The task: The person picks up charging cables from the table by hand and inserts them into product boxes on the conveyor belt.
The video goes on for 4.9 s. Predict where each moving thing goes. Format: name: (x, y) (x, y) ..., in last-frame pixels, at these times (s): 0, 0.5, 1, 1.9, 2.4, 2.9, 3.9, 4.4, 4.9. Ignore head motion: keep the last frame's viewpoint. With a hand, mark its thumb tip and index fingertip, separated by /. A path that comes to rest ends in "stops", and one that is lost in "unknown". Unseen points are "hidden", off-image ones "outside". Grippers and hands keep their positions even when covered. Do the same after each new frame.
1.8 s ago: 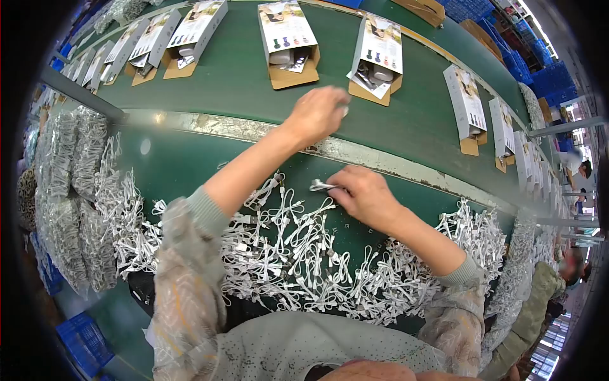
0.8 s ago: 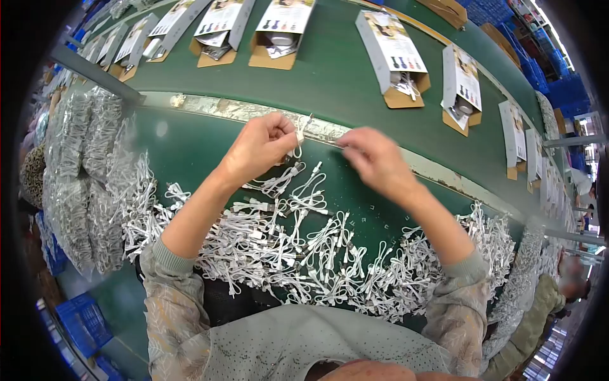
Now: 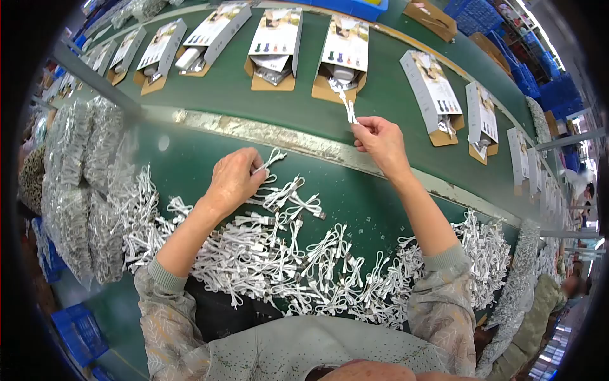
white coiled charging cable: (270, 161) (303, 85) (360, 81) hidden hidden hidden hidden hidden hidden
white coiled charging cable: (349, 109) (370, 84) hidden hidden hidden hidden hidden hidden hidden
white coiled charging cable: hidden hidden hidden (290, 157) (300, 97) hidden hidden hidden hidden
white coiled charging cable: hidden hidden hidden (351, 208) (380, 94) hidden hidden hidden hidden
white coiled charging cable: hidden hidden hidden hidden hidden hidden (248, 117) (253, 62) hidden
left hand: (261, 170)/(254, 167) (304, 94)/(294, 94) (361, 92)/(356, 76) (276, 167)/(280, 163) (297, 109)/(292, 105) (331, 171)/(351, 161) (237, 132)/(236, 134) (254, 69)/(247, 62) (231, 197)/(227, 184)
right hand: (354, 124)/(355, 124) (373, 89)/(376, 87) (359, 243)/(361, 223) (357, 228)/(357, 227) (383, 97)/(380, 105) (384, 146)/(378, 135) (323, 73)/(322, 83) (356, 163)/(367, 175) (355, 164)/(366, 176)

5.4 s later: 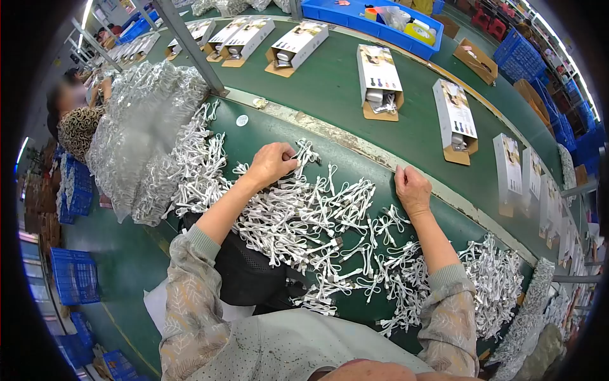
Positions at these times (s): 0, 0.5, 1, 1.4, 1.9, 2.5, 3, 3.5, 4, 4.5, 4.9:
white coiled charging cable: (303, 152) (306, 91) hidden hidden hidden hidden hidden hidden hidden hidden hidden
white coiled charging cable: hidden (308, 151) (308, 151) (303, 143) (331, 77) hidden hidden hidden hidden hidden hidden
white coiled charging cable: hidden hidden hidden hidden (300, 164) (303, 155) (340, 81) hidden hidden hidden hidden
white coiled charging cable: hidden hidden hidden hidden hidden hidden (331, 178) (328, 177) (359, 88) hidden hidden
white coiled charging cable: hidden hidden hidden hidden hidden hidden hidden hidden (352, 171) (355, 172) (337, 112)
left hand: (295, 162)/(290, 156) (299, 99)/(298, 103) (325, 101)/(335, 92) (290, 147)/(289, 143) (328, 83)/(322, 84) (287, 146)/(292, 142) (337, 85)/(334, 86) (320, 164)/(331, 160) (357, 92)/(354, 97) (346, 164)/(348, 153) (328, 117)/(324, 121)

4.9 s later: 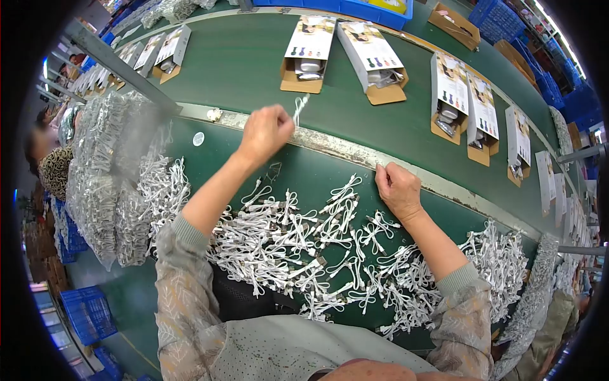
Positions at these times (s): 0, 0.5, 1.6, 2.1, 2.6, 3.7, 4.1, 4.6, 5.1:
white coiled charging cable: hidden hidden (290, 155) (263, 68) hidden hidden hidden hidden hidden
white coiled charging cable: hidden hidden (307, 178) (307, 178) (308, 178) (291, 74) hidden hidden hidden
white coiled charging cable: hidden hidden hidden hidden hidden (280, 194) (280, 194) (266, 113) hidden
left hand: (287, 121)/(284, 124) (355, 170)/(362, 154) (285, 168)/(277, 165) (262, 81)/(260, 87) (293, 173)/(304, 159) (288, 81)/(282, 82) (267, 182)/(281, 170) (261, 128)/(258, 133) (297, 108)/(295, 99)

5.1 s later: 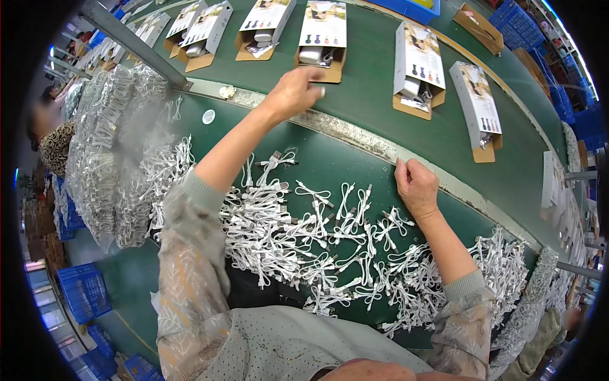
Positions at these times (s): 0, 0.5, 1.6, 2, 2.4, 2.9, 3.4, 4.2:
white coiled charging cable: (283, 157) (286, 129) hidden hidden hidden hidden hidden hidden
white coiled charging cable: hidden hidden (336, 175) (324, 72) hidden hidden hidden hidden
white coiled charging cable: hidden hidden (376, 206) (376, 206) (384, 206) (322, 83) hidden hidden
left hand: (319, 91)/(317, 82) (282, 137)/(276, 139) (319, 179)/(316, 172) (323, 81)/(316, 82) (370, 206)/(390, 204) (325, 96)/(315, 101) (388, 161)/(395, 147) (312, 88)/(307, 90)

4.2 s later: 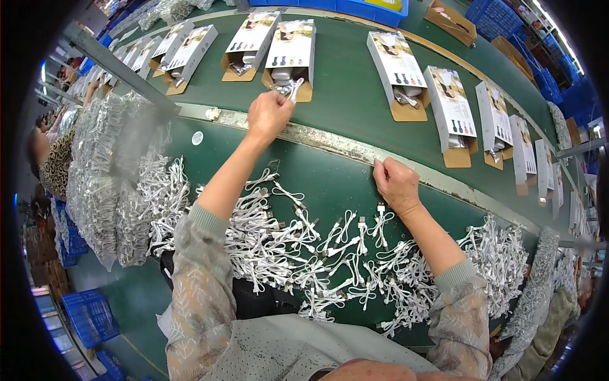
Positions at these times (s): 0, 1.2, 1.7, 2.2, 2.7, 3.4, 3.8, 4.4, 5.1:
white coiled charging cable: hidden (344, 225) (322, 175) (298, 121) hidden hidden hidden hidden hidden
white coiled charging cable: hidden hidden hidden (365, 248) (357, 196) (327, 72) hidden hidden hidden
white coiled charging cable: hidden hidden hidden (290, 195) (290, 195) (290, 195) (286, 192) (337, 94) hidden
white coiled charging cable: hidden hidden hidden hidden hidden (261, 181) (265, 178) (267, 167) hidden
left hand: (287, 103)/(284, 105) (313, 90)/(306, 95) (367, 218)/(376, 211) (287, 135)/(281, 137) (295, 134)/(299, 120) (246, 136)/(246, 131) (250, 187)/(247, 179) (257, 176)/(250, 177) (288, 104)/(282, 86)
right hand: (377, 163)/(387, 174) (377, 164)/(387, 174) (377, 163)/(386, 174) (360, 253)/(371, 246) (365, 203)/(362, 201) (324, 76)/(325, 76) (292, 193)/(301, 188) (338, 99)/(341, 99) (281, 247)/(264, 226)

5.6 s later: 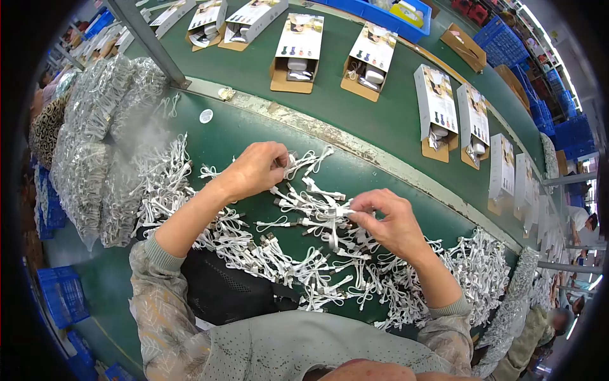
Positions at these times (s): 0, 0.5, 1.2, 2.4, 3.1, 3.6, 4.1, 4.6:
white coiled charging cable: (290, 161) (291, 146) hidden hidden hidden hidden hidden hidden
white coiled charging cable: (341, 211) (329, 165) (356, 166) (391, 115) hidden hidden hidden hidden
white coiled charging cable: hidden hidden (323, 148) (339, 117) hidden hidden hidden hidden
white coiled charging cable: hidden hidden hidden hidden (371, 204) (386, 189) (346, 93) hidden
white coiled charging cable: hidden hidden hidden hidden hidden hidden (317, 202) (275, 126)
left hand: (284, 170)/(282, 164) (284, 153)/(280, 153) (312, 149)/(309, 150) (327, 129)/(323, 126) (377, 114)/(383, 105) (313, 204)/(310, 193) (303, 202)/(301, 194) (272, 124)/(266, 128)
right hand: (354, 216)/(358, 209) (338, 171)/(331, 163) (374, 172)/(365, 166) (399, 127)/(398, 130) (403, 129)/(401, 127) (400, 199)/(401, 197) (351, 106)/(346, 107) (337, 110)/(338, 120)

